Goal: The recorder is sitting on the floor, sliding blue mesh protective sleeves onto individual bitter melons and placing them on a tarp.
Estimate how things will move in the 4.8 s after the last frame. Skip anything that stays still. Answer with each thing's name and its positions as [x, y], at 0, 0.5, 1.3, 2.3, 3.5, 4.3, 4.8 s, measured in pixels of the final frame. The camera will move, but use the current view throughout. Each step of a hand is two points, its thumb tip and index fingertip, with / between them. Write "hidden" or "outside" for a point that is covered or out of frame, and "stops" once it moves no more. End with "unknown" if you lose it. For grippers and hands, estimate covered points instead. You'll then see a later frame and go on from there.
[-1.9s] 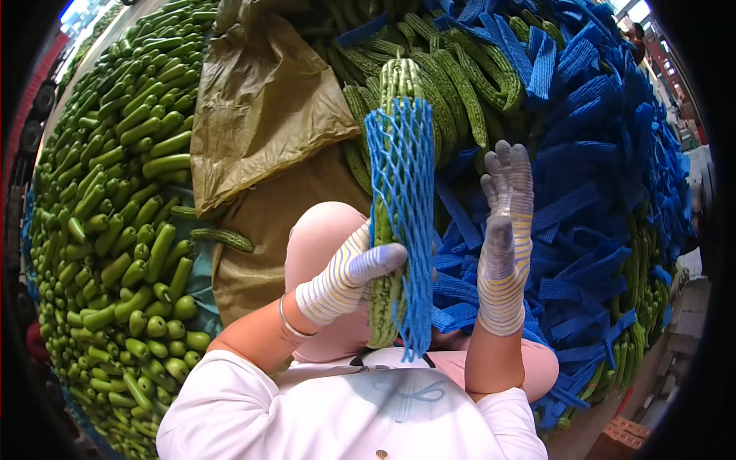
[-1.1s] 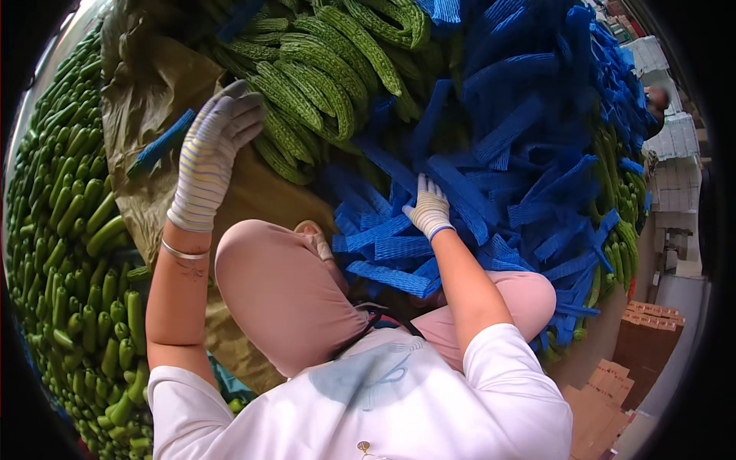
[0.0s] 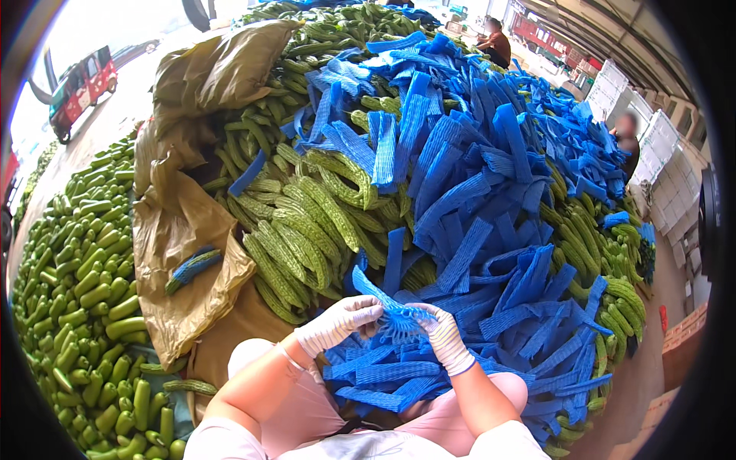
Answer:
blue mesh sleeve: [389, 306] [426, 277] [390, 316] [323, 308] [349, 346] [339, 342] [180, 316]
green bitter melon: [330, 213] [330, 213] [330, 213] [330, 213] [373, 321] [329, 344] [185, 319]
left hand: [382, 308]/[386, 318] [382, 331]/[395, 313] [371, 311]/[379, 291] [336, 271]/[336, 242] [360, 328]/[377, 323] [328, 363]/[338, 336] [171, 308]/[187, 307]
right hand: [415, 314]/[407, 309] [400, 310]/[402, 303] [356, 349]/[355, 342] [356, 234]/[374, 214] [393, 306]/[392, 307] [355, 342]/[347, 310] [399, 360]/[404, 338]

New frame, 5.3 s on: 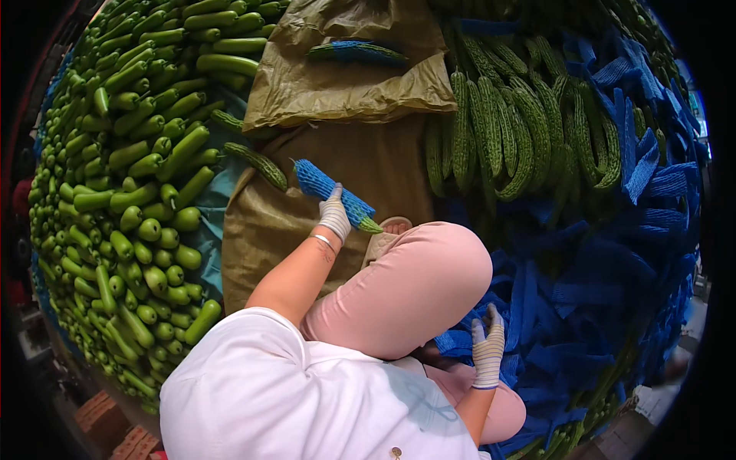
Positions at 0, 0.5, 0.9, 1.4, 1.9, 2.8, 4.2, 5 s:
bitter melon in blue mesh sleeve: [358, 52] [358, 52] [358, 52] [358, 52] [358, 52] [327, 61] [317, 72] [317, 72]
blue mesh sleeve: [332, 193] [334, 168] [317, 204] [324, 160] [369, 159] [354, 164] [400, 71] [402, 70]
green bitter melon: [336, 195] [339, 170] [322, 206] [325, 168] [369, 159] [354, 166] [400, 71] [399, 69]
left hand: [338, 181]/[334, 190] [338, 160]/[331, 169] [320, 194]/[312, 202] [337, 171]/[324, 161] [369, 166]/[355, 157] [309, 67]/[310, 50] [405, 78]/[410, 63] [382, 183]/[387, 169]
right hand: [476, 322]/[490, 307] [472, 328]/[485, 313] [472, 340]/[485, 321] [508, 348]/[519, 331] [490, 347]/[496, 342] [492, 314]/[494, 312] [473, 333]/[477, 325] [448, 273]/[457, 258]

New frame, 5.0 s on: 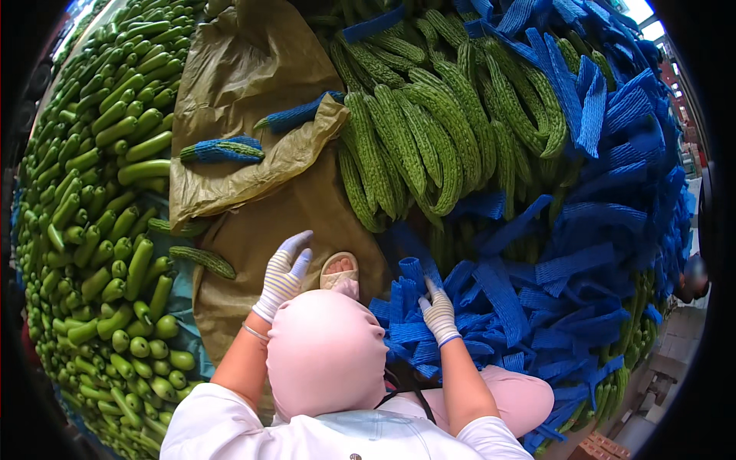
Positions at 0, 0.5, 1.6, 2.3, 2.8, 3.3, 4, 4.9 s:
blue mesh sleeve: [414, 279] [495, 362] [490, 308] [489, 308] [488, 318] [462, 283] [461, 323] [477, 339]
green bitter melon: hidden [511, 171] [511, 171] [511, 171] [511, 171] [511, 171] [566, 288] [479, 321]
left hand: [310, 252]/[311, 233] [506, 321]/[505, 295] [497, 356]/[521, 344] [458, 278]/[465, 266] [460, 305]/[487, 252] [446, 310]/[477, 259] [481, 323]/[512, 271] [463, 341]/[472, 327]
right hand: [423, 299]/[428, 280] [501, 318]/[504, 303] [476, 306]/[472, 295] [478, 315]/[482, 305] [445, 340]/[433, 324] [510, 204]/[522, 188] [540, 289]/[530, 266] [511, 291]/[507, 289]

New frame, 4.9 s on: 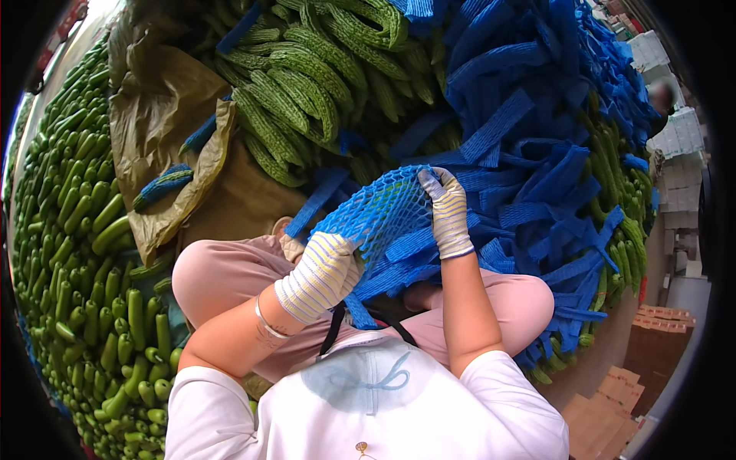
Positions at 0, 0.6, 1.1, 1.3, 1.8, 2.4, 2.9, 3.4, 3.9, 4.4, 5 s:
blue mesh sleeve: [374, 213] [384, 186] [397, 191] [359, 188] [307, 194] [165, 166] [198, 126] stops
green bitter melon: [379, 201] [375, 192] [401, 179] [358, 169] [305, 181] [171, 163] [197, 129] stops
blue mesh sleeve: hidden hidden hidden hidden hidden [409, 255] [409, 255] [385, 223] [392, 190] [377, 198] [399, 178]
left hand: [367, 223]/[378, 210] [329, 200]/[356, 186] [368, 275]/[382, 259] [296, 194]/[290, 163] [288, 215]/[264, 205] [135, 164]/[146, 155] [219, 153]/[218, 153] [198, 165]/[209, 155] [397, 202]/[396, 192] [382, 206]/[386, 202] [358, 223]/[365, 203]
right hand: [420, 171]/[420, 173] [417, 214]/[405, 187] [425, 192]/[407, 173] [376, 195]/[374, 157] [327, 215]/[339, 164] [355, 217]/[358, 185] [382, 265]/[388, 239] [364, 229]/[360, 215] [400, 213]/[399, 177] [403, 214]/[389, 189] [382, 214]/[380, 210]

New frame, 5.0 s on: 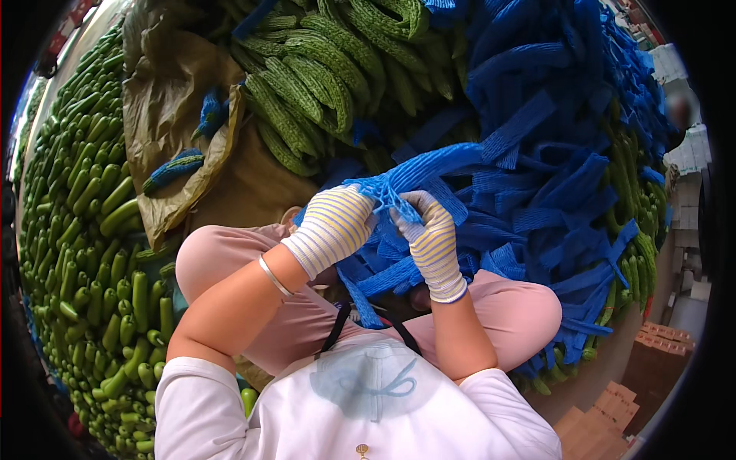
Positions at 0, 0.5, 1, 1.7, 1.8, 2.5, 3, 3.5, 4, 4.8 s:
blue mesh sleeve: [414, 175] [420, 178] [386, 159] [257, 145] [274, 144] [335, 178] [370, 217] [367, 220] [387, 215] [405, 225]
long curved bitter melon: hidden hidden [342, 43] [342, 43] [342, 43] [438, 4] [415, 187] [388, 201] [386, 215] [404, 212]
left hand: [369, 218]/[377, 198] [381, 195]/[385, 177] [361, 179]/[374, 147] [319, 163]/[323, 124] [341, 152]/[345, 114] [390, 211]/[400, 174] [418, 218]/[430, 187] [386, 209]/[408, 188] [372, 265]/[386, 240] [399, 199]/[392, 156]
right hand: [394, 210]/[392, 206] [403, 206]/[399, 197] [351, 228]/[356, 217] [348, 126]/[340, 119] [383, 65]/[385, 54] [438, 90]/[416, 73] [437, 187]/[416, 177] [433, 188]/[435, 183] [427, 175]/[425, 176] [423, 235]/[404, 214]

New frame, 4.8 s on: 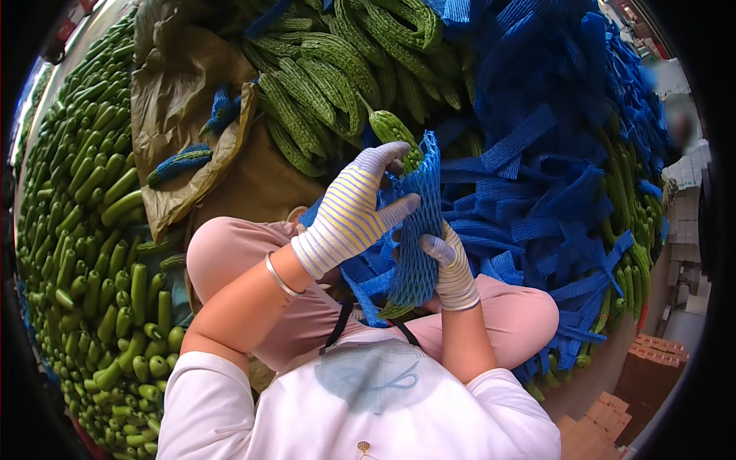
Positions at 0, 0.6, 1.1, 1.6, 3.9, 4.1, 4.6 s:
blue mesh sleeve: [416, 224] [413, 229] [360, 172] [199, 145] [229, 113] stops
long curved bitter melon: [414, 213] [407, 222] [351, 167] [203, 143] [227, 115] stops
blue mesh sleeve: hidden hidden hidden hidden [405, 191] [444, 212] [437, 191]
left hand: [408, 201]/[403, 160] [393, 230]/[399, 189] [343, 193]/[347, 151] [175, 137]/[185, 133] [382, 155]/[388, 137] [429, 194]/[438, 182] [440, 223]/[444, 216]
right hand: [430, 236]/[411, 216] [421, 248]/[405, 223] [358, 217]/[368, 162] [397, 217]/[399, 195] [422, 238]/[423, 222] [447, 252]/[452, 240] [440, 243]/[445, 204]

